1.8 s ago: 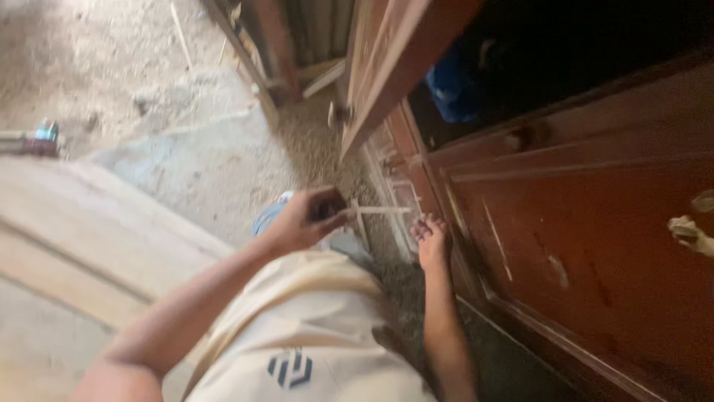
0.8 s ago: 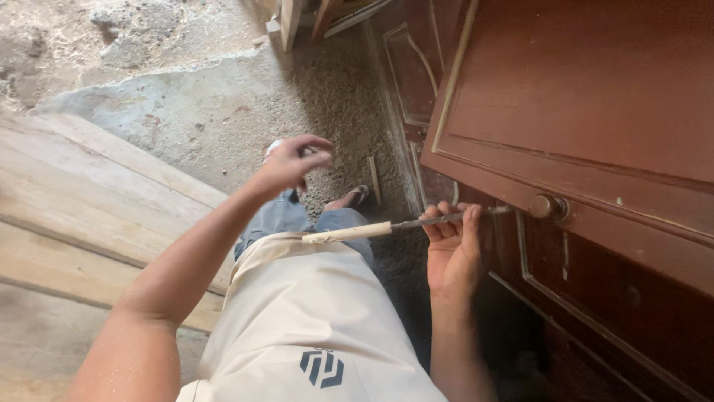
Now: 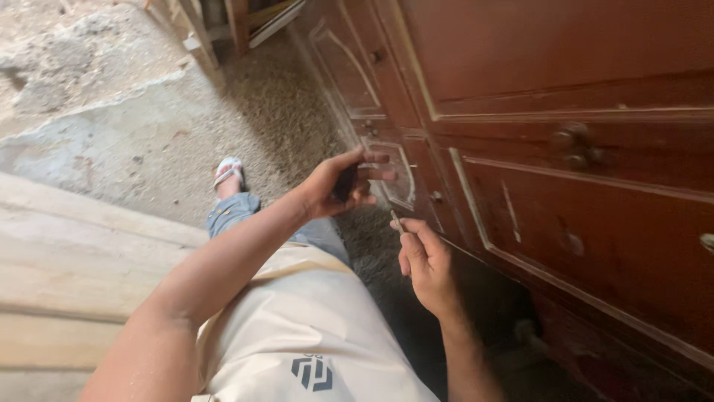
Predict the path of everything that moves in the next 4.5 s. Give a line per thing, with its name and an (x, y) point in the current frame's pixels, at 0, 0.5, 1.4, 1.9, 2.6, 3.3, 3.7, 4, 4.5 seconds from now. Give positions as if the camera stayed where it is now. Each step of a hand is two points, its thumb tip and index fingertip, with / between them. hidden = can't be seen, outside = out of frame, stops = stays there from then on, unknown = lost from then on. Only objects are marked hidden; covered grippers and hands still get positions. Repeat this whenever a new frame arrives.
wooden-handled metal file: (405, 239) (425, 237) (414, 216) (424, 239) (423, 241) (433, 237) (399, 282) (395, 237) (403, 238)
small dark block: (346, 182) (308, 198) (301, 201) (302, 203) (336, 214) (347, 203) (358, 216) (367, 207) (380, 212)
left hand: (367, 139)/(397, 152) (302, 155)/(348, 153) (288, 162)/(326, 172) (313, 189)/(315, 181) (342, 221)/(353, 208) (338, 227)/(334, 210) (347, 225)/(350, 212) (353, 220)/(353, 205) (368, 225)/(367, 209)
right hand: (403, 235)/(393, 226) (342, 217)/(339, 205) (334, 212)/(334, 207) (364, 209)/(370, 207) (347, 214)/(353, 214) (366, 209)/(369, 204) (377, 223)/(370, 244) (371, 218)/(371, 215) (387, 216)/(385, 227)

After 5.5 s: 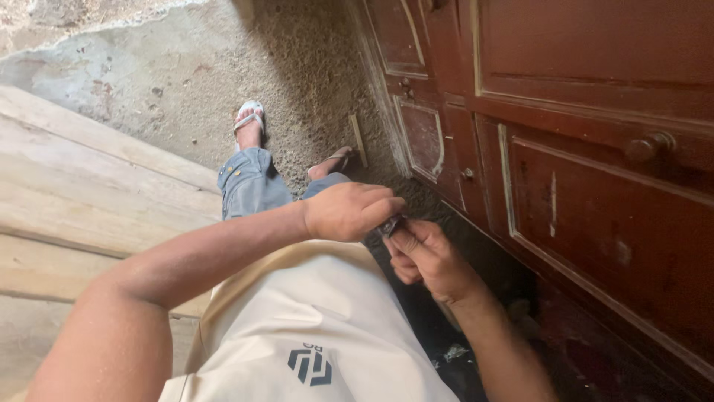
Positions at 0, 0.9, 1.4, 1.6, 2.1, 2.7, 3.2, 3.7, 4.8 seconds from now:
wooden-handled metal file: (411, 255) (475, 229) (438, 238) (410, 242) (443, 209) (438, 214) (418, 234) (443, 203) (390, 256)
small dark block: (389, 223) (373, 195) (356, 160) (350, 165) (346, 144) (352, 131) (369, 138) (367, 138) hidden
left hand: (376, 226)/(395, 205) (371, 186)/(403, 205) (359, 166)/(359, 166) (356, 162)/(363, 157) (351, 153)/(362, 131) (354, 145)/(363, 114) (362, 150)/(385, 119) (364, 148)/(374, 125) (353, 167)/(373, 140)
right hand: (394, 230)/(400, 251) (434, 196)/(433, 182) (441, 216)/(436, 204) (406, 233)/(399, 212) (444, 228)/(441, 189) (425, 226)/(438, 197) (424, 245)/(408, 242) (453, 213)/(458, 194) (387, 271)/(373, 264)

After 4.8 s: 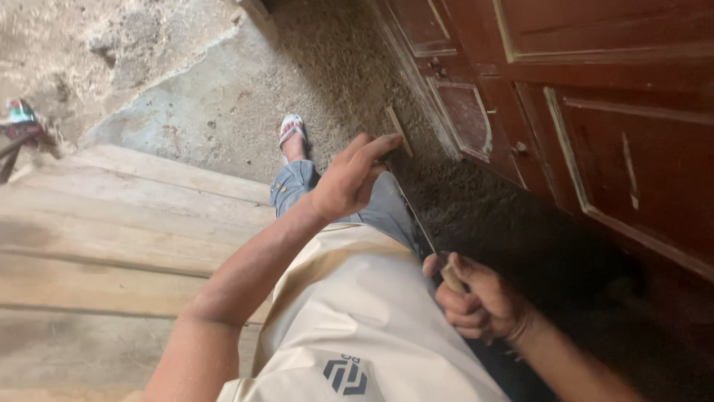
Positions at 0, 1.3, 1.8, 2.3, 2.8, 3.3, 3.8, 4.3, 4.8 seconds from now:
wooden-handled metal file: (433, 251) (487, 191) (469, 191) (431, 233) (446, 193) (461, 179) (477, 189) (438, 239) (480, 171)
small dark block: hidden (364, 137) (372, 135) (385, 150) (385, 132) (394, 147) (400, 140) (401, 133) (390, 134)
left hand: (378, 165)/(392, 135) (364, 123)/(382, 117) (361, 121)/(382, 104) (376, 153)/(395, 121) (382, 133)/(393, 115) (396, 136)/(403, 134) (405, 139)/(412, 136) (396, 140)/(411, 110) (397, 116)/(412, 120)
right hand: (431, 267)/(416, 261) (496, 211)/(490, 180) (472, 213)/(478, 185) (430, 248)/(417, 249) (450, 212)/(445, 204) (482, 195)/(482, 177) (483, 203)/(482, 184) (430, 254)/(419, 249) (518, 194)/(499, 163)

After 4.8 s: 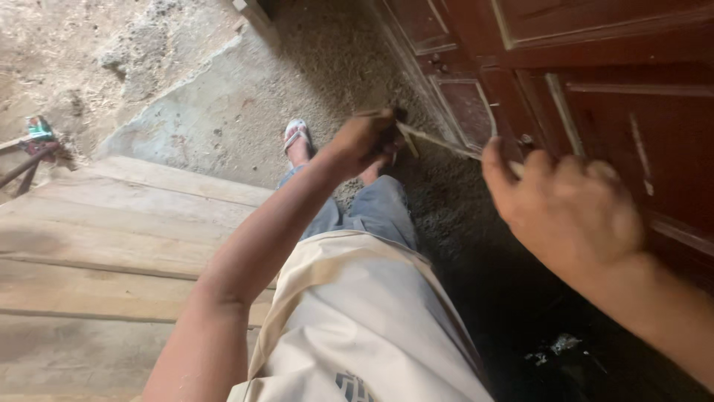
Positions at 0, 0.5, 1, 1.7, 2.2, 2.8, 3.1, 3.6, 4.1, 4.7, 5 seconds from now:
wooden-handled metal file: (482, 157) (467, 207) (427, 240) (458, 183) (469, 163) (490, 167) (490, 180) (494, 176) (494, 207) (465, 206) (459, 209)
small dark block: (390, 127) (360, 147) (347, 144) hidden hidden hidden hidden (418, 116) (352, 132) (355, 162) (359, 159)
left hand: (396, 108)/(413, 113) (342, 113)/(374, 118) (327, 140)/(368, 120) (375, 100)/(389, 101) (397, 90)/(410, 116) (411, 83)/(418, 79) (416, 76)/(428, 89) (427, 96)/(432, 122) (370, 139)/(368, 112) (344, 127)/(385, 138) (348, 129)/(389, 140)
right hand: (523, 179)/(502, 148) (478, 232)/(475, 199) (450, 243)/(427, 264) (474, 200)/(468, 194) (502, 184)/(492, 175) (496, 195)/(484, 188) (502, 210)/(492, 204) (525, 195)/(524, 172) (499, 225)/(480, 220) (465, 224)/(472, 201) (463, 228)/(467, 207)

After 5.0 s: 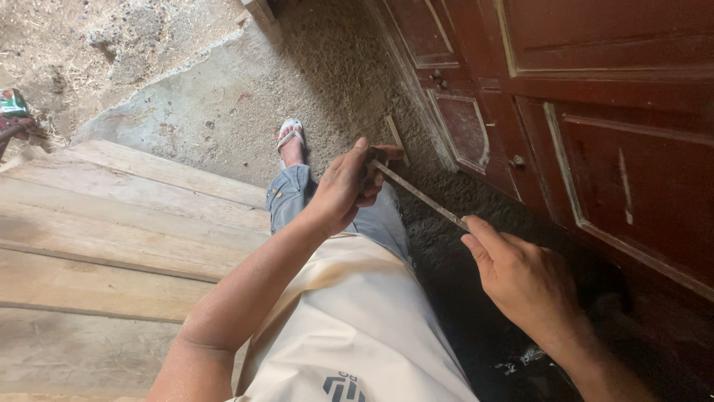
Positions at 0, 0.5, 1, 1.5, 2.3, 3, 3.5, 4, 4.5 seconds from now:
wooden-handled metal file: (464, 226) (457, 255) (500, 218) (497, 219) (494, 196) (506, 203) (518, 205) (460, 285) (521, 186)
small dark block: (369, 169) (386, 163) (380, 159) (386, 169) (397, 161) hidden hidden hidden (420, 158)
left hand: (362, 138)/(399, 153) (371, 152)/(393, 145) (373, 127)/(409, 147) (378, 137)/(417, 158) (392, 137)/(404, 170) (404, 136)/(411, 152) (404, 138)/(418, 129) (400, 179)/(423, 161) (420, 128)/(425, 165)
right hand: (467, 245)/(470, 224) (478, 251)/(454, 262) (520, 241)/(513, 203) (517, 243)/(512, 205) (527, 231)/(515, 209) (521, 236)/(512, 217) (509, 233)/(496, 222) (461, 303)/(434, 309) (535, 225)/(527, 215)

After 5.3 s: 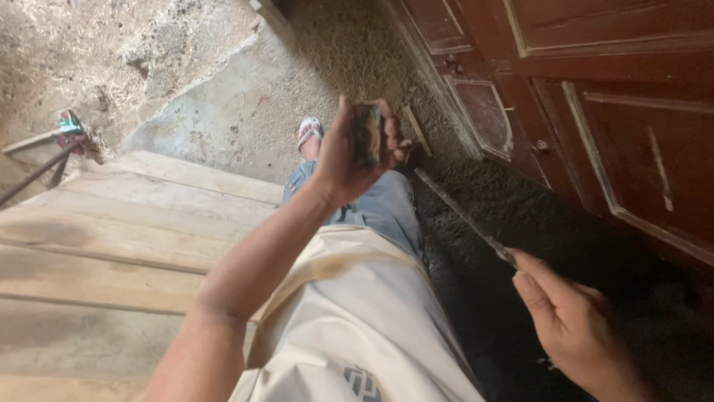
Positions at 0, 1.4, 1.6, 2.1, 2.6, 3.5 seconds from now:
wooden-handled metal file: (505, 255) (448, 262) (483, 206) (459, 266) (472, 161) (477, 213)
small dark block: (366, 136) hidden hidden hidden (408, 141) (356, 130)
left hand: (340, 92)/(383, 107) (377, 142)/(397, 135) (386, 119)/(405, 109) (366, 154)/(413, 133) (409, 103)/(427, 137) (329, 91)/(368, 110)
right hand: (519, 280)/(511, 258) (456, 280)/(429, 274) (488, 245)/(479, 220) (476, 277)/(443, 270) (523, 185)/(508, 144) (495, 251)/(487, 207)

